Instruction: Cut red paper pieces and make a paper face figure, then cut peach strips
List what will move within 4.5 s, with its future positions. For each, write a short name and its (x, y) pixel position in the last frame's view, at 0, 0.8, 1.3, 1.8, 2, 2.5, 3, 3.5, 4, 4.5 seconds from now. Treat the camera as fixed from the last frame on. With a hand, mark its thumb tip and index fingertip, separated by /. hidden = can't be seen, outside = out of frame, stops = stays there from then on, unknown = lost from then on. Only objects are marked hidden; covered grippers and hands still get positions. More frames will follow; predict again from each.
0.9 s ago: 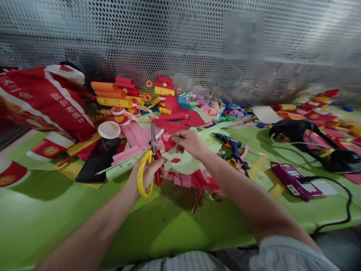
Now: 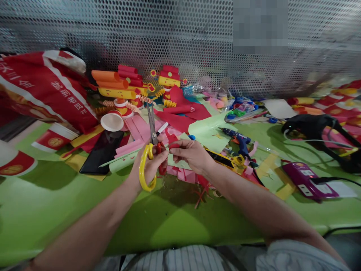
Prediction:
scissors with yellow and red handles: (154, 144) (167, 148) (167, 149) (167, 150) (167, 150) (167, 150) (167, 151) (166, 150) (167, 149) (163, 147)
small red paper piece: (168, 148) (190, 129) (188, 132) (187, 133) (187, 132) (187, 132) (187, 133) (188, 133) (188, 133) (184, 137)
left hand: (170, 153)/(167, 144) (165, 157)/(166, 150) (163, 166)/(169, 142) (163, 166)/(167, 141) (162, 167)/(169, 146) (163, 167)/(168, 142) (159, 162)/(165, 140) (159, 161)/(164, 140) (157, 161)/(165, 140) (163, 147)/(165, 150)
right hand: (168, 152)/(170, 148) (186, 130)/(188, 132) (185, 133)/(186, 136) (185, 134)/(184, 139) (184, 133)/(184, 137) (184, 135)/(184, 138) (182, 136)/(184, 139) (183, 136)/(185, 139) (183, 136)/(185, 139) (182, 140)/(180, 137)

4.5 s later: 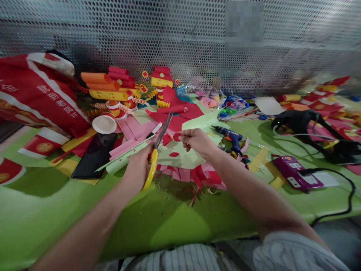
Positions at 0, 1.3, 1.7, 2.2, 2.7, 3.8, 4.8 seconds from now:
scissors with yellow and red handles: (156, 148) (152, 145) (159, 149) (156, 147) (150, 143) (158, 151) (159, 149)
squarish red paper piece: (197, 175) (197, 175) (186, 163) (168, 154) (162, 151) (189, 141) (176, 155)
torn red paper scrap: hidden hidden hidden (171, 174) (168, 171) (171, 163) (175, 156)
left hand: (155, 148)/(158, 151) (157, 158)/(157, 146) (166, 158)/(164, 150) (171, 160)/(166, 145) (165, 156)/(160, 163) (166, 166)/(167, 167) (171, 163)/(162, 151)
right hand: (175, 140)/(173, 138) (193, 157)/(187, 154) (187, 159)/(188, 162) (170, 153)/(172, 154) (167, 169)/(168, 164) (188, 138)/(190, 139) (172, 153)/(177, 154)

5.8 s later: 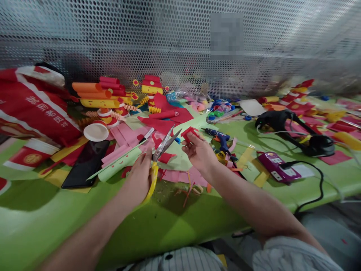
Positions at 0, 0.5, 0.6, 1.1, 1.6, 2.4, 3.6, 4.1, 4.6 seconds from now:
squarish red paper piece: (189, 135) (190, 137) (191, 136) (182, 141) (180, 143) (176, 150) (178, 140) (175, 143) (175, 144)
left hand: (156, 172)/(157, 156) (150, 172)/(153, 154) (150, 172)/(153, 153) (150, 171)/(154, 153) (149, 170)/(155, 153) (147, 168)/(153, 153) (150, 171)/(155, 152) (153, 170)/(158, 153) (151, 173)/(155, 152)
right hand: (185, 132)/(190, 134) (185, 140)/(188, 136) (187, 136)/(190, 135) (179, 141)/(181, 142) (174, 145)/(178, 147) (174, 146)/(177, 145) (178, 141)/(183, 142) (175, 145)/(180, 145) (175, 147)/(179, 146)

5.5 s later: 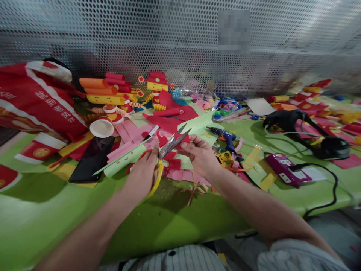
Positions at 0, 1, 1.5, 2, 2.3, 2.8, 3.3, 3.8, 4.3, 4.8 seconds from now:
squarish red paper piece: (182, 141) (185, 140) (187, 141) (191, 136) (191, 135) (191, 134) (187, 140) (188, 139) (190, 137) (190, 136)
right hand: (182, 144)/(185, 142) (183, 142)/(186, 140) (183, 143)/(187, 139) (186, 139)/(190, 133) (188, 137)/(192, 131) (188, 136)/(189, 138) (181, 144)/(184, 145) (182, 144)/(184, 144) (184, 142)/(188, 142) (185, 142)/(189, 143)

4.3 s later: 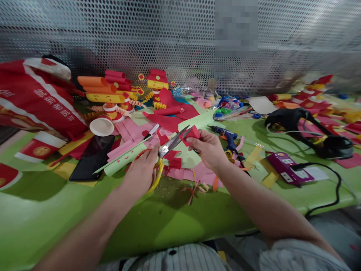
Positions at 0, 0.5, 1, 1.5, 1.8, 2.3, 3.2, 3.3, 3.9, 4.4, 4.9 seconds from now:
right hand: (185, 140)/(189, 141) (186, 140)/(190, 141) (189, 138)/(191, 138) (190, 134)/(189, 136) (189, 136)/(187, 139) (180, 142)/(181, 143) (186, 142)/(188, 144) (185, 142)/(188, 144) (189, 139)/(194, 142) (191, 134)/(190, 138) (184, 141)/(185, 147)

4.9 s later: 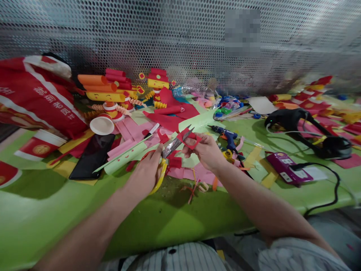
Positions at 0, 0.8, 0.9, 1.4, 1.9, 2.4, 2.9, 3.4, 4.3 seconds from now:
right hand: (184, 140)/(185, 146) (186, 141)/(189, 147) (185, 140)/(190, 146) (187, 140)/(192, 144) (188, 136)/(189, 142) (185, 140)/(188, 149) (185, 141)/(190, 148) stops

